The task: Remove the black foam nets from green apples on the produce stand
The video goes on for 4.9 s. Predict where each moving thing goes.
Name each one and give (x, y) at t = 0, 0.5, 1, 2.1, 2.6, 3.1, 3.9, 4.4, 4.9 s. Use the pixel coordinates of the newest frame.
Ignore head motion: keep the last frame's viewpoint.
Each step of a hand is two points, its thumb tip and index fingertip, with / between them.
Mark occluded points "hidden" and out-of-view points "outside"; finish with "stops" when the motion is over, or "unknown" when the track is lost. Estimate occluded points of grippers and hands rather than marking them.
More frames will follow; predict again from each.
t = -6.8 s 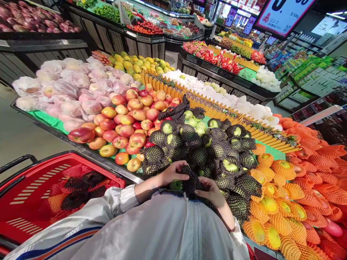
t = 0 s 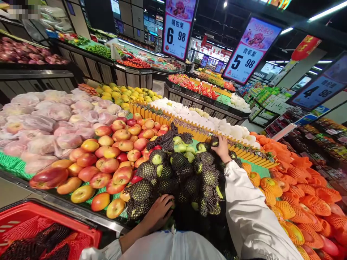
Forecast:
green apple: hidden hidden (191, 150) (187, 141) (187, 213) (214, 256) outside (224, 254) (183, 236)
black foam net: hidden hidden hidden hidden (172, 193) (187, 218) (191, 242) (192, 226) (180, 254)
left hand: (169, 209)/(174, 207) (170, 208)/(173, 207) (170, 207)/(174, 206) (170, 207)/(175, 207) (171, 200)/(180, 207) (181, 222)/(182, 219) (193, 243)/(185, 243) (184, 220)/(180, 214) (185, 238)/(182, 232)
right hand: (212, 147)/(215, 137) (203, 149)/(198, 144) (193, 153)/(195, 151) (183, 141)/(188, 142) (189, 217)/(186, 205) outside/(209, 240) outside/(219, 252) (231, 250)/(219, 241) (181, 235)/(181, 226)

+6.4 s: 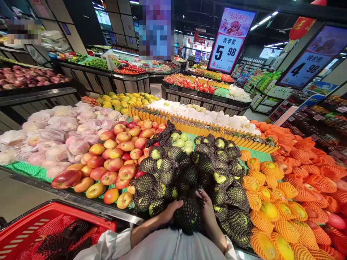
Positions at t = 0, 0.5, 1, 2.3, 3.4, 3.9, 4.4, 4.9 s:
green apple: (188, 214) (184, 201) (190, 200) (189, 202) hidden hidden hidden hidden
black foam net: (188, 213) (184, 200) (189, 198) (189, 204) hidden hidden hidden hidden
green apple: hidden hidden hidden hidden (184, 136) (182, 137) (182, 136) (195, 132)
black foam net: hidden hidden hidden hidden hidden hidden (173, 127) (188, 118)
right hand: (196, 195)/(195, 192) (192, 202)/(191, 193) (195, 203)/(195, 191) (198, 203)/(191, 193) (194, 137)/(190, 130) (184, 137)/(177, 131) (180, 136)/(180, 133) (191, 138)/(194, 126)

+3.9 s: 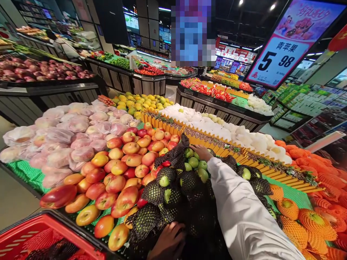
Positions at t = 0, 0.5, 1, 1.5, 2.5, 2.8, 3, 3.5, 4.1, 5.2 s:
green apple: (196, 155) (196, 153) (223, 166) outside (184, 248) (184, 251) (184, 253) outside outside (183, 249)
black foam net: hidden (187, 141) (215, 145) (222, 248) (165, 232) (169, 240) (173, 241) outside (182, 259) (180, 249)
left hand: (181, 245)/(190, 234) (181, 243)/(190, 234) (181, 242)/(187, 235) outside/(193, 256) (163, 244)/(151, 244) (169, 252)/(163, 235) (172, 251)/(165, 250) outside (178, 252)/(171, 251) (168, 249)/(174, 244)
right hand: (198, 156)/(191, 147) (194, 153)/(194, 149) (216, 175)/(221, 156) outside outside/(181, 234) outside/(181, 233) outside/(184, 236) outside outside outside/(184, 230)

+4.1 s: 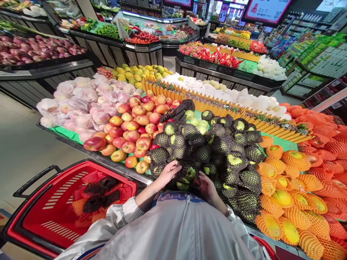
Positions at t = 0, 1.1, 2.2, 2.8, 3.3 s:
green apple: (188, 174) (187, 173) (197, 177) (192, 183) (192, 182)
black foam net: (186, 172) (186, 173) (194, 176) (191, 181) (191, 181)
left hand: (182, 166)/(178, 169) (177, 174)/(181, 171) (188, 179)/(190, 166) (189, 172)/(191, 171) (190, 174)/(194, 174)
right hand: (198, 174)/(195, 175) (185, 181)/(187, 161) (199, 185)/(198, 167) (184, 198)/(198, 163) (184, 195)/(194, 166)

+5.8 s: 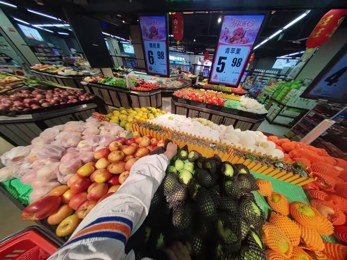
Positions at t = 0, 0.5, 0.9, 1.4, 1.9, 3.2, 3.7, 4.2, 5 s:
green apple: hidden (183, 140) outside (153, 249) (165, 252) outside outside (162, 254) outside
black foam net: (168, 144) (176, 128) (178, 234) outside outside outside outside (161, 256) outside
left hand: (180, 150)/(177, 147) (179, 147)/(183, 135) outside outside/(155, 238) outside/(170, 249) outside outside (154, 234)/(153, 238) unknown

